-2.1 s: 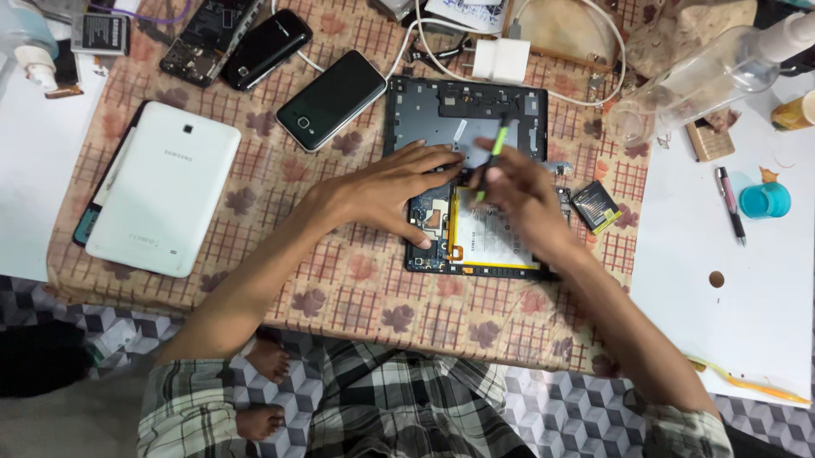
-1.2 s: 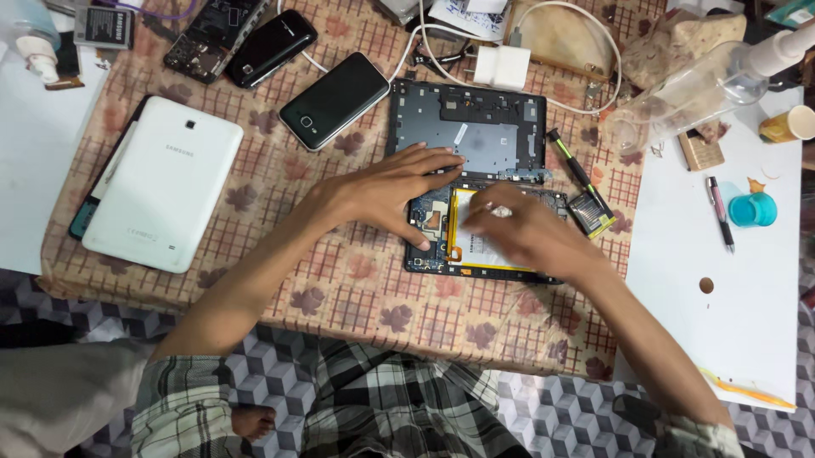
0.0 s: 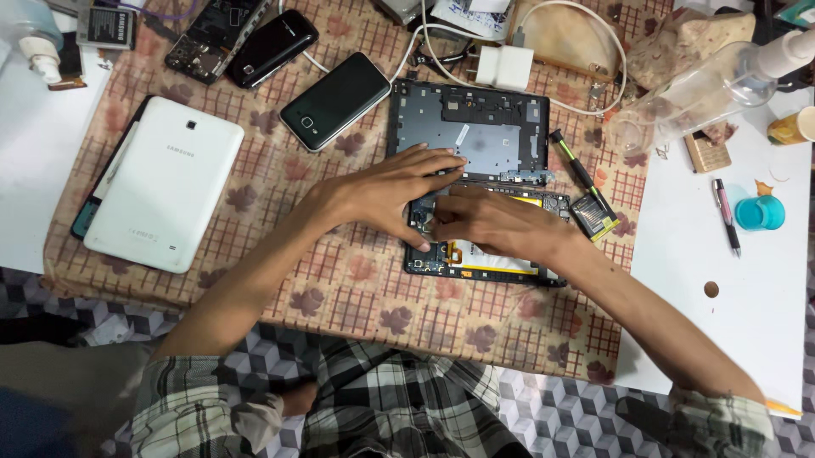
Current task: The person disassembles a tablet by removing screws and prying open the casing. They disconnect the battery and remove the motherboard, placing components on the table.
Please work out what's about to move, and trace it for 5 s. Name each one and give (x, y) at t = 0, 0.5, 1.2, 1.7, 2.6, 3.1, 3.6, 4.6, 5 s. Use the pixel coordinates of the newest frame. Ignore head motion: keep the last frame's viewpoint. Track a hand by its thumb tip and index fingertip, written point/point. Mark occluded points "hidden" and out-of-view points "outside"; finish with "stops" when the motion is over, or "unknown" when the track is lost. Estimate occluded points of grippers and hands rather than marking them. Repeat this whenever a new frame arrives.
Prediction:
blue tablet motherboard: (423, 223) (430, 221) (434, 206) (463, 195) (479, 171) (472, 194) (474, 192) (425, 133) (430, 135)
left hand: (417, 258)/(458, 168) (418, 246)/(450, 193) (427, 226)/(445, 201) (470, 213)/(478, 179) (437, 139)/(500, 143) (443, 178)/(524, 158) (436, 193)/(520, 144) (393, 113)/(454, 74) (399, 110)/(464, 80)
right hand: (477, 235)/(440, 234) (482, 248)/(452, 233) (472, 239)/(472, 221) (495, 201)/(495, 192) (522, 175)/(508, 193) (512, 184)/(496, 212) (516, 185)/(495, 207) (461, 250)/(456, 213) (457, 265)/(445, 217)

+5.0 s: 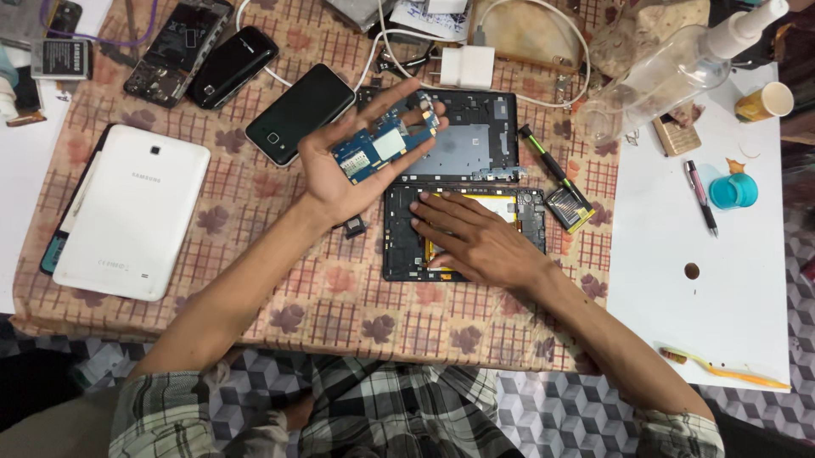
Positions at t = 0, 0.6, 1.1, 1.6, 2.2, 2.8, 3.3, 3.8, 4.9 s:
black and green screwdriver: (551, 167) (551, 167) (551, 167) (551, 167) (551, 167) (550, 159) (518, 190) (550, 160) (540, 167)
blue tablet motherboard: (386, 142) (413, 175) (376, 137) (380, 142) (395, 157) (403, 168) (414, 176) (404, 161) (391, 146)
left hand: (350, 121)/(417, 84) (394, 149)/(452, 129) (341, 102)/(409, 80) (346, 96)/(417, 90) (374, 139)/(433, 113) (383, 157)/(439, 130) (406, 157)/(453, 137) (396, 145)/(435, 125) (368, 115)/(401, 115)
right hand: (432, 268)/(416, 221) (433, 266)/(419, 220) (432, 268)/(418, 219) (431, 265)/(420, 220) (539, 149)/(550, 145) (546, 161)/(543, 138) (525, 192)/(492, 166) (542, 171)/(612, 115) (530, 170)/(584, 135)

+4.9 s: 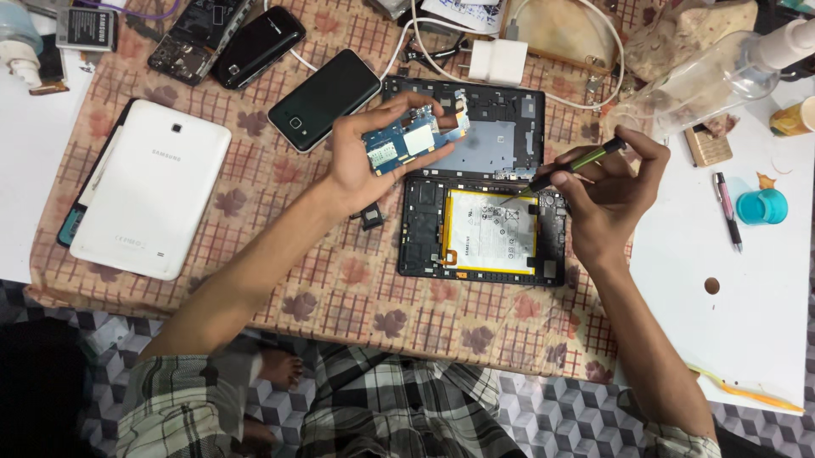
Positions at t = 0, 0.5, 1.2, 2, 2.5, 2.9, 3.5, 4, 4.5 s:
black and green screwdriver: (569, 169) (565, 171) (581, 169) (576, 168) (581, 178) (566, 187) (545, 180) (525, 189) (520, 195)
blue tablet motherboard: (416, 139) (421, 139) (421, 141) (400, 119) (445, 170) (464, 193) (457, 183) (451, 169) (445, 160)
left hand: (396, 105)/(429, 107) (402, 105)/(447, 103) (404, 109)/(452, 111) (373, 79)/(427, 93) (434, 142)/(477, 138) (431, 199)/(495, 145) (451, 174)/(479, 145) (447, 158)/(473, 141) (446, 152)/(469, 138)
right hand: (556, 171)/(617, 139) (555, 172)/(614, 144) (571, 170)/(609, 128) (565, 167)/(607, 127) (570, 173)/(636, 167) (561, 183)/(622, 161) (535, 181)/(564, 173) (517, 195)/(526, 181) (518, 195)/(513, 177)

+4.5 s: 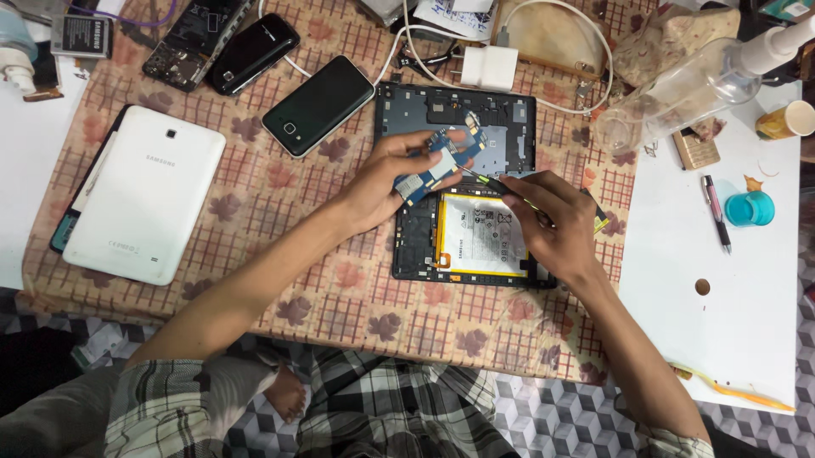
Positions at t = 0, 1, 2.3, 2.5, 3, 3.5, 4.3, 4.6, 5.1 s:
black and green screwdriver: (513, 197) (499, 190) (513, 179) (504, 191) (484, 205) (477, 207) (530, 178) (530, 178) (538, 166)
blue tablet motherboard: (439, 163) (440, 157) (401, 152) (395, 148) (397, 146) (403, 163) (388, 157) (405, 168) (417, 186)
left hand: (440, 155)/(463, 141) (435, 150)/(459, 139) (398, 114)/(414, 153) (359, 104)/(409, 145) (387, 117)/(435, 115) (394, 126)/(449, 119) (379, 88)/(424, 103) (429, 123)/(445, 121) (455, 156)/(436, 173)
right hand: (511, 197)/(507, 179) (504, 203)/(498, 176) (509, 188)/(515, 171) (496, 202)/(502, 176) (481, 214)/(477, 185) (478, 218)/(472, 187) (520, 184)/(527, 173) (521, 183)/(526, 170) (532, 179)/(535, 160)

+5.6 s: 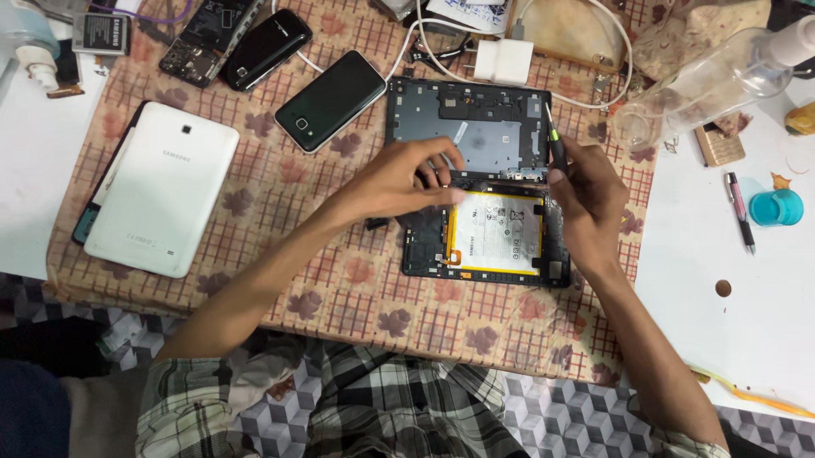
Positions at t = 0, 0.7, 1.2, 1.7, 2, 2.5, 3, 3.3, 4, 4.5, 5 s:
black and green screwdriver: (556, 150) (553, 153) (546, 157) (549, 247) (542, 255) (529, 252) (526, 256) stops
blue tablet motherboard: (439, 193) (445, 210) (451, 196) (479, 224) stops
left hand: (460, 201)/(454, 172) (416, 236)/(458, 190) (433, 190)/(450, 170) (464, 238)/(477, 203) (464, 246)/(481, 206) stops
right hand: (550, 175)/(556, 136) (548, 177)/(553, 141) (544, 176)/(545, 154) (540, 250)/(539, 235) (541, 262)/(537, 245) (531, 265)/(528, 245) (518, 287)/(523, 253) stops

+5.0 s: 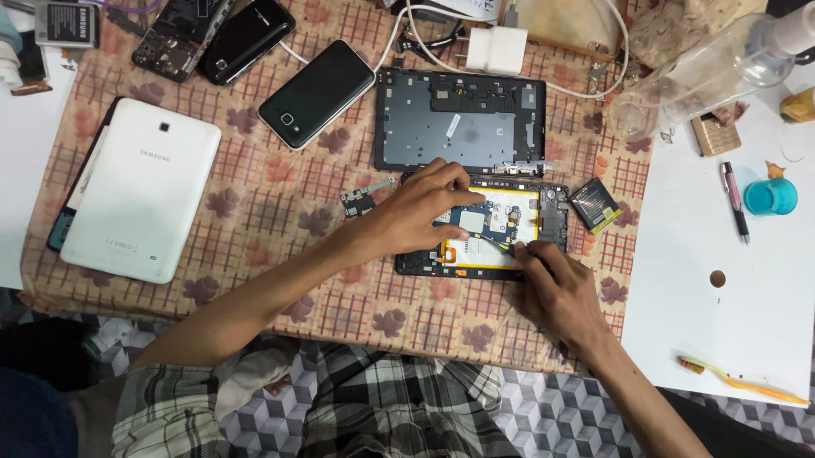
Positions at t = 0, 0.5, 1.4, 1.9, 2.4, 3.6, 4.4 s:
black and green screwdriver: (520, 254) (520, 254) (522, 254) (525, 253) (530, 254) (532, 244) (530, 251)
right hand: (520, 281)/(519, 251) (524, 279)/(520, 248) (527, 278)/(521, 249) (529, 275)/(523, 254) (537, 268)/(529, 253) (555, 252)/(528, 247) (527, 263)/(522, 244)

